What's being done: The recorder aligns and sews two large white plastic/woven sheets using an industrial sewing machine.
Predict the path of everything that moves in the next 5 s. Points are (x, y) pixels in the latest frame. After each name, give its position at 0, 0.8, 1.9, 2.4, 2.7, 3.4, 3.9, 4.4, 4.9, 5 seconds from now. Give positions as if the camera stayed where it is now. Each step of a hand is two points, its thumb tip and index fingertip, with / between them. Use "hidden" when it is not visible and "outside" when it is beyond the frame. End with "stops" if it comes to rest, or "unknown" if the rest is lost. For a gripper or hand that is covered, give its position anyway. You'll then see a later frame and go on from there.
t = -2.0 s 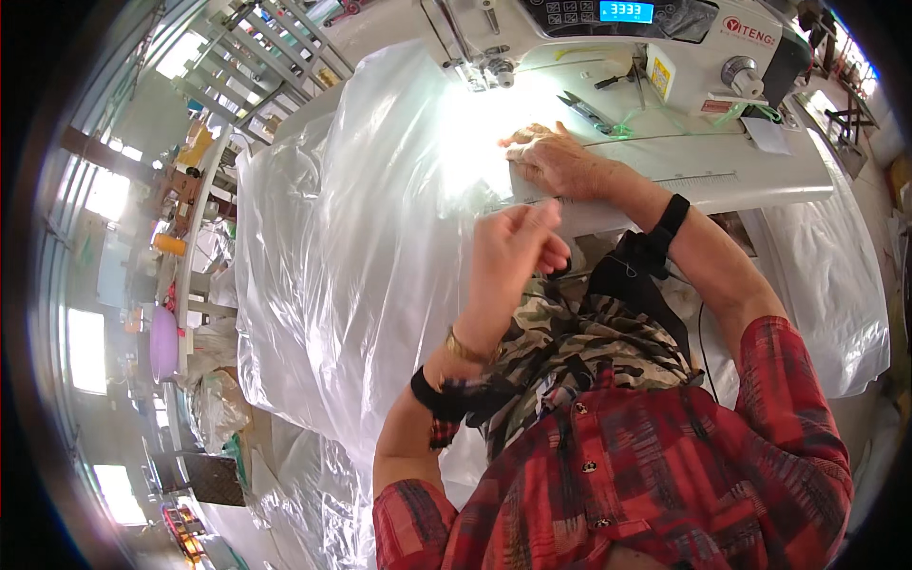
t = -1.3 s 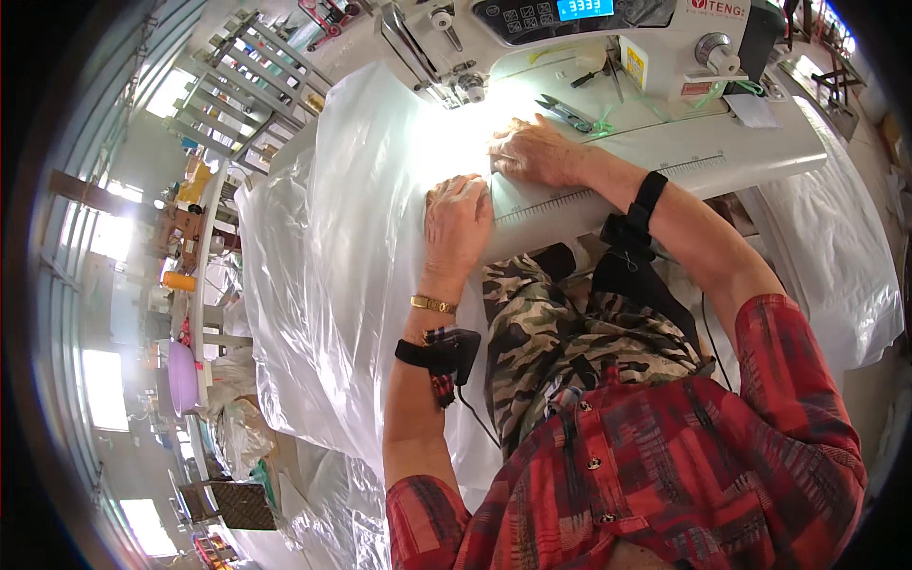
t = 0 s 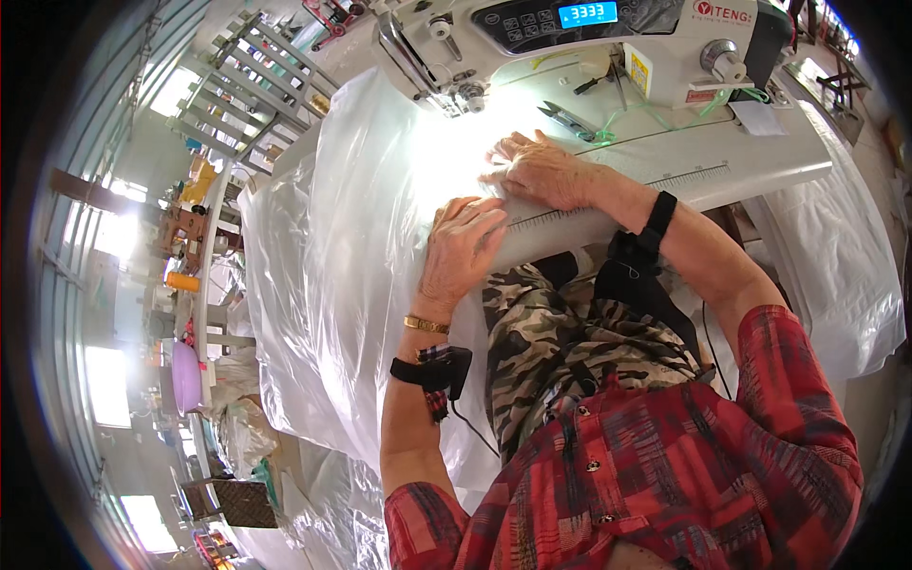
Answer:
translucent plastic sheet: (370, 245) (357, 250) (359, 237) (353, 229) (350, 245) (341, 261) (344, 259) (332, 267) (411, 260) (478, 248)
thread snips with green string: (569, 121) (569, 121) (569, 121) (569, 121) (558, 120) (483, 142) (503, 146) (581, 135) stops
left hand: (501, 229)/(499, 214) (432, 230)/(431, 212) (471, 189)/(472, 177) (438, 156)/(441, 145) (424, 160)/(425, 154) (417, 184)/(413, 182) (422, 179)/(419, 183) (442, 177)/(442, 175) (508, 231)/(517, 187) (349, 218)/(343, 185)
right hand: (510, 186)/(487, 173) (512, 196)/(493, 179) (505, 195)/(498, 177) (518, 170)/(517, 143) (567, 133)/(569, 117) (491, 164)/(504, 161) (514, 162)/(521, 161) (520, 210)/(520, 166) (559, 275)/(533, 265) (641, 231)/(603, 210)

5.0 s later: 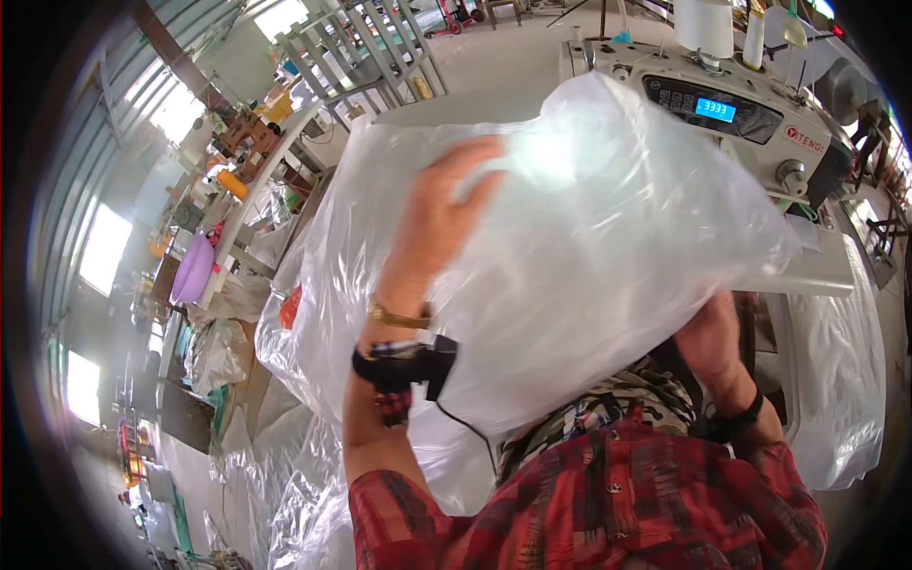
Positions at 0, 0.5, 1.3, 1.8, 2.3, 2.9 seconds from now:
translucent plastic sheet: (563, 256) (545, 263) (494, 293) (493, 296) (532, 262) (532, 262)
white woven sheet: (834, 370) (834, 370) (834, 370) (834, 370) (834, 370) (851, 365)
left hand: (495, 177)/(501, 150) (392, 282)/(395, 271) (352, 188)/(336, 160) (480, 227)/(465, 200) (512, 247)/(502, 197) (545, 258)/(544, 221)
right hand: (702, 282)/(678, 258) (677, 311)/(658, 310) (666, 272)/(663, 263) (681, 297)/(689, 268) (799, 393)/(807, 389) (807, 383)/(818, 376)

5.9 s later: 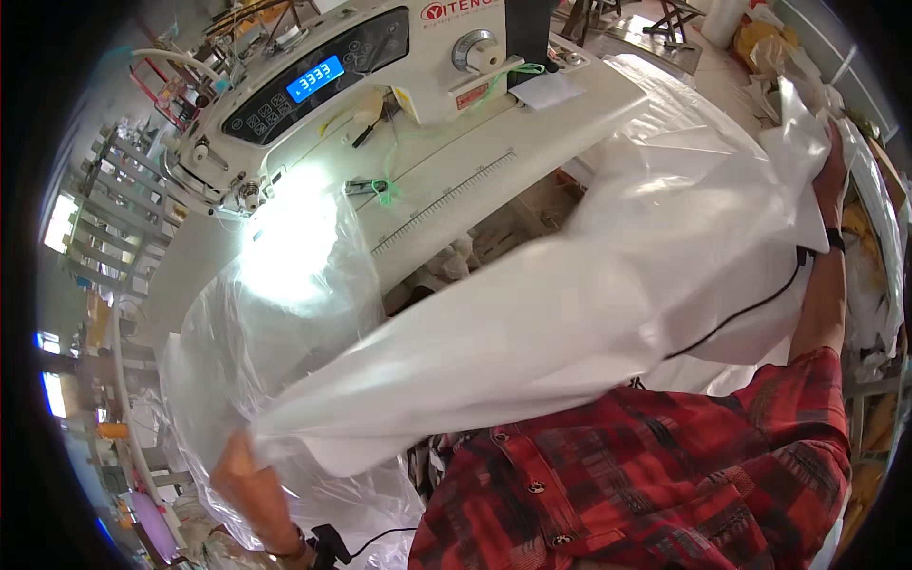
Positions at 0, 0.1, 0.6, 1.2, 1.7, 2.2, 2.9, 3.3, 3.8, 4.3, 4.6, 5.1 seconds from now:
white woven sheet: (527, 328) (481, 329) (362, 466) (362, 468) (352, 435) (351, 424) (208, 424) (153, 438) (139, 504) (136, 479) (128, 452) (180, 492)
white woven sheet: (698, 199) (698, 177) (727, 150) (697, 195) (685, 192) stops
left hand: (267, 437)/(251, 431) (204, 459)/(192, 457) (217, 504)/(203, 502) (198, 547)/(179, 543) outside/(175, 569) (400, 378)/(368, 335) (159, 526)/(155, 512) unknown
right hand: (824, 138)/(830, 117) (824, 156)/(831, 137) (793, 95)/(808, 88) (624, 196)/(619, 193) (547, 281)/(522, 248) (470, 319)/(467, 294) (557, 326)/(555, 327) (263, 378)/(239, 308) (346, 514)/(321, 520) (296, 440)/(281, 423) (284, 373)/(273, 371) (277, 380)/(254, 410)

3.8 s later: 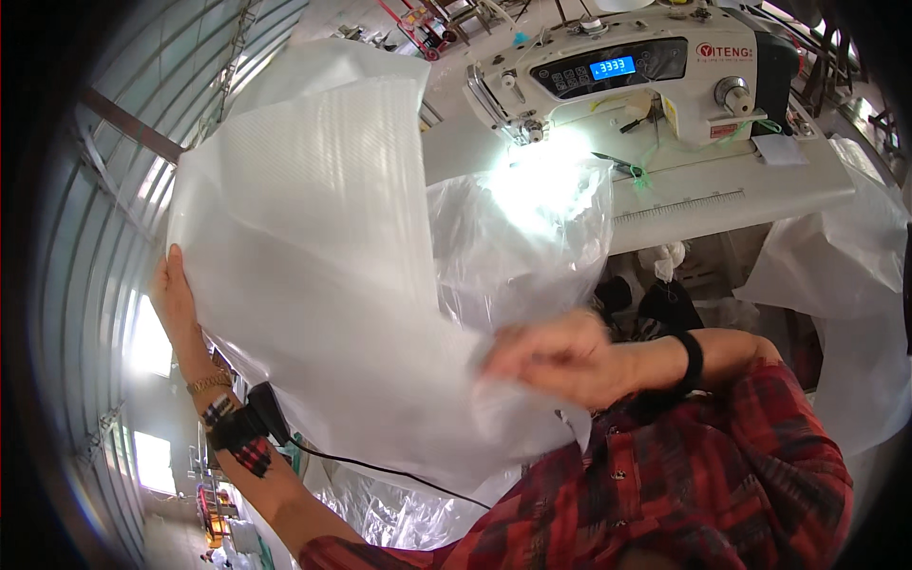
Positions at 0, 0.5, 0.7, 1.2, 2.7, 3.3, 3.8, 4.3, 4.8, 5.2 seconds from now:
translucent plastic sheet: (506, 256) (506, 256) (506, 256) (506, 256) (506, 256) (556, 207) (559, 225) (426, 268) (419, 277) (422, 275)
white woven sheet: (328, 271) (357, 251) (350, 238) (352, 296) (456, 286) (453, 282) (452, 288) (439, 291) stops
left hand: (172, 253)/(184, 258) (155, 234)/(184, 224) (140, 250)/(157, 239) (158, 334)/(150, 328) (532, 231)/(506, 204) (567, 207)/(561, 189) (562, 204)/(548, 198) (542, 194)/(533, 192) (549, 203)/(535, 204) (536, 205)/(521, 203)
right hand: (508, 362)/(487, 356) (492, 309)/(484, 294) (508, 264)/(491, 262) (496, 267)/(456, 282) (613, 177)/(620, 168) (584, 179)/(593, 168) (597, 189)/(601, 185) (553, 201)/(564, 210) (551, 214)/(559, 211) (547, 218)/(559, 214)

